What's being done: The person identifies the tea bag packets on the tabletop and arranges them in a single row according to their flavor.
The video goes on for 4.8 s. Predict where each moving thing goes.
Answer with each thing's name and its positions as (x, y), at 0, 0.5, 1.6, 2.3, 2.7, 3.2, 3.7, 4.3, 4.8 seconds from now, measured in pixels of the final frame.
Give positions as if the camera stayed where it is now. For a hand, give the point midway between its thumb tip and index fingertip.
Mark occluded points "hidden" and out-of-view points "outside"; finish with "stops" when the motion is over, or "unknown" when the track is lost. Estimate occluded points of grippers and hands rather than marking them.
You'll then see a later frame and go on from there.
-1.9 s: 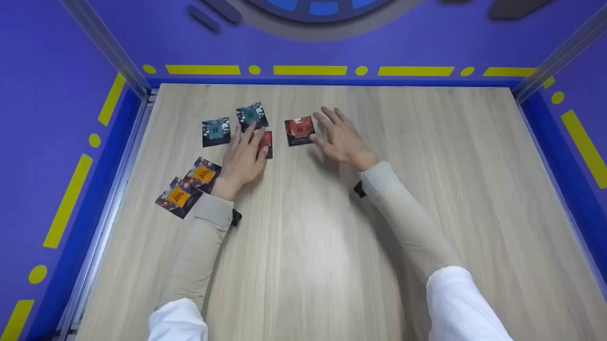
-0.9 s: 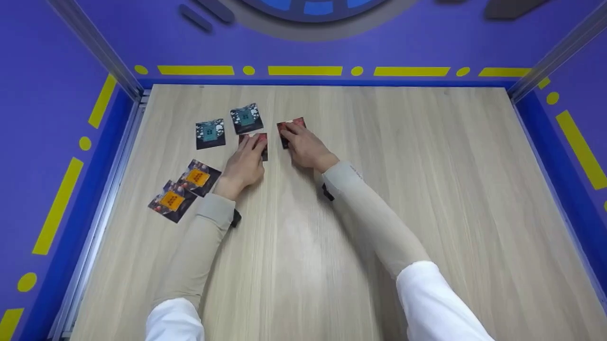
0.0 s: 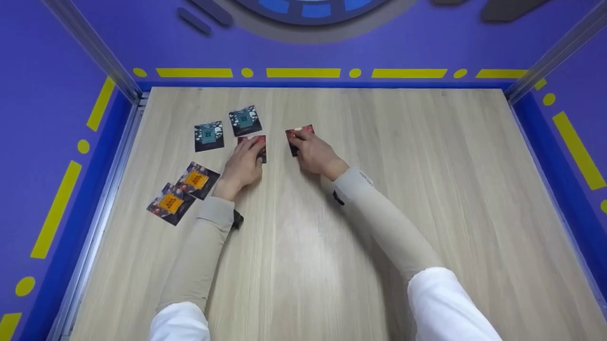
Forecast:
red tea bag packet: (301, 140) (319, 146) (369, 163) (391, 173) (412, 178) (420, 178) stops
red tea bag packet: (252, 150) (252, 150) (252, 150) (252, 150) (252, 150) (254, 150) (273, 157) (305, 165) (335, 171)
right hand: (298, 148) (316, 154) (366, 170) (388, 178) (408, 182) (416, 184) stops

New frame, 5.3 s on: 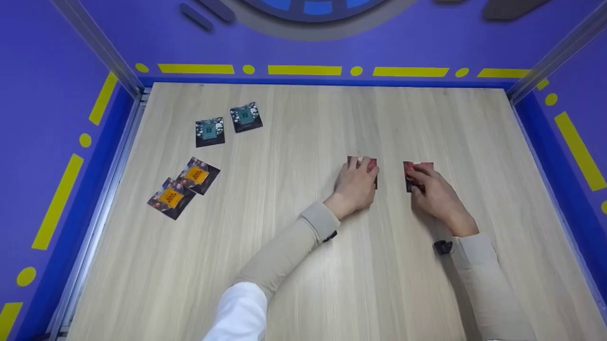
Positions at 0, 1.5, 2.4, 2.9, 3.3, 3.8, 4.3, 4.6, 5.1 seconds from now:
red tea bag packet: (362, 172) (389, 177) stops
orange-label tea bag packet: (197, 175) (197, 175) (197, 175) (197, 175) (197, 175) (197, 176) (201, 175) (208, 173) (229, 170)
left hand: (378, 180) (404, 185) (347, 169) (292, 157) (248, 158) (212, 172) (214, 173) (222, 172) (243, 171)

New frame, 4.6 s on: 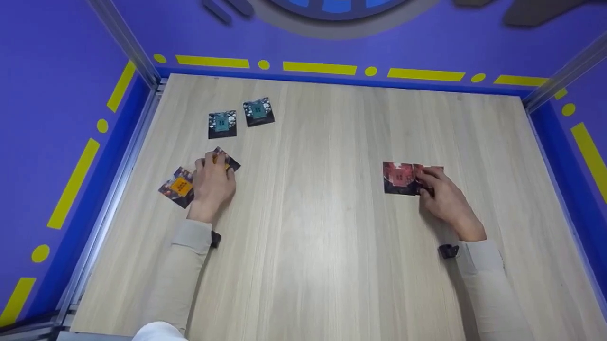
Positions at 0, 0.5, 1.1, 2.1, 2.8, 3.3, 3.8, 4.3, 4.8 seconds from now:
orange-label tea bag packet: (219, 165) (240, 162) (265, 163) (303, 167) (327, 171) (345, 174) (356, 175) (366, 176) (368, 175)
left hand: (232, 165) (253, 164) (279, 167) (315, 172) (340, 176) (358, 179) (369, 181) (377, 181) (382, 182)

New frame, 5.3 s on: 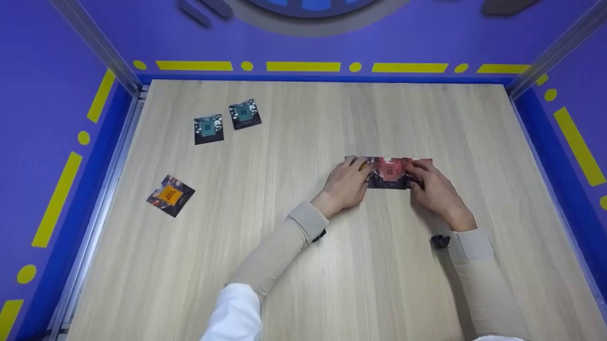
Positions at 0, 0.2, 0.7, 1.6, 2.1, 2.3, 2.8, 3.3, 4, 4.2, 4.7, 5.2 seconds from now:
orange-label tea bag packet: (171, 195) (171, 195) (171, 195) (171, 195) (171, 196) (173, 196) (186, 191) (210, 182) (242, 173) (250, 172) (271, 170) (292, 170)
left hand: (372, 178) (368, 177) (318, 169) (204, 179) (182, 188) (186, 189) (201, 188) (226, 181) (258, 175) (267, 174) (286, 172) (307, 173)

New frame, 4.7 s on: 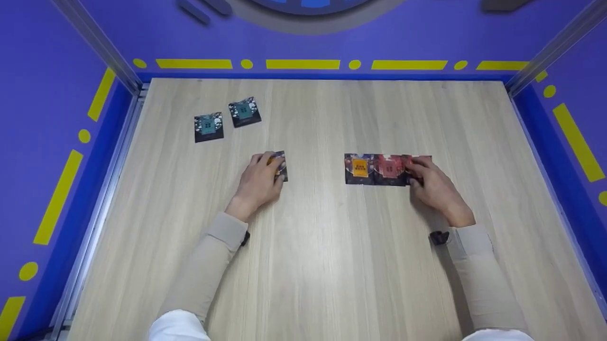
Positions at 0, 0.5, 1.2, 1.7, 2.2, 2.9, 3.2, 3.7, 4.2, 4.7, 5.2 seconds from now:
orange-label tea bag packet: (271, 168) (292, 168) (314, 167) (323, 167) (329, 168) stops
left hand: (286, 170) (307, 170) (330, 171) (339, 171) (345, 172) (344, 171) (331, 162) (299, 139) (269, 119) (259, 114) (261, 119)

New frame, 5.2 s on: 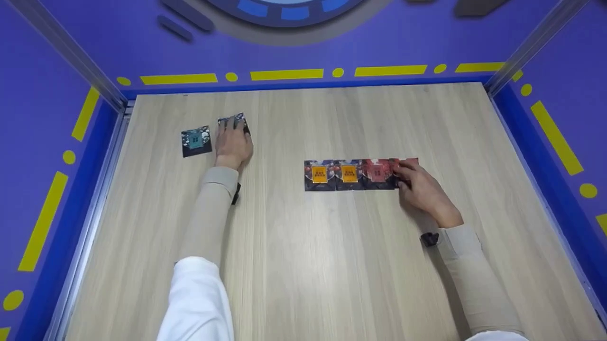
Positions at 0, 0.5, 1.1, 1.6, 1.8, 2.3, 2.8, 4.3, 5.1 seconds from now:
teal tea bag packet: (233, 128) (236, 133) (241, 144) (248, 154) (249, 157) (257, 164) (268, 170) (288, 175) (288, 176)
left hand: (249, 130) (252, 137) (257, 149) (262, 159) (264, 162) (272, 168) (283, 174) (303, 180) (301, 178)

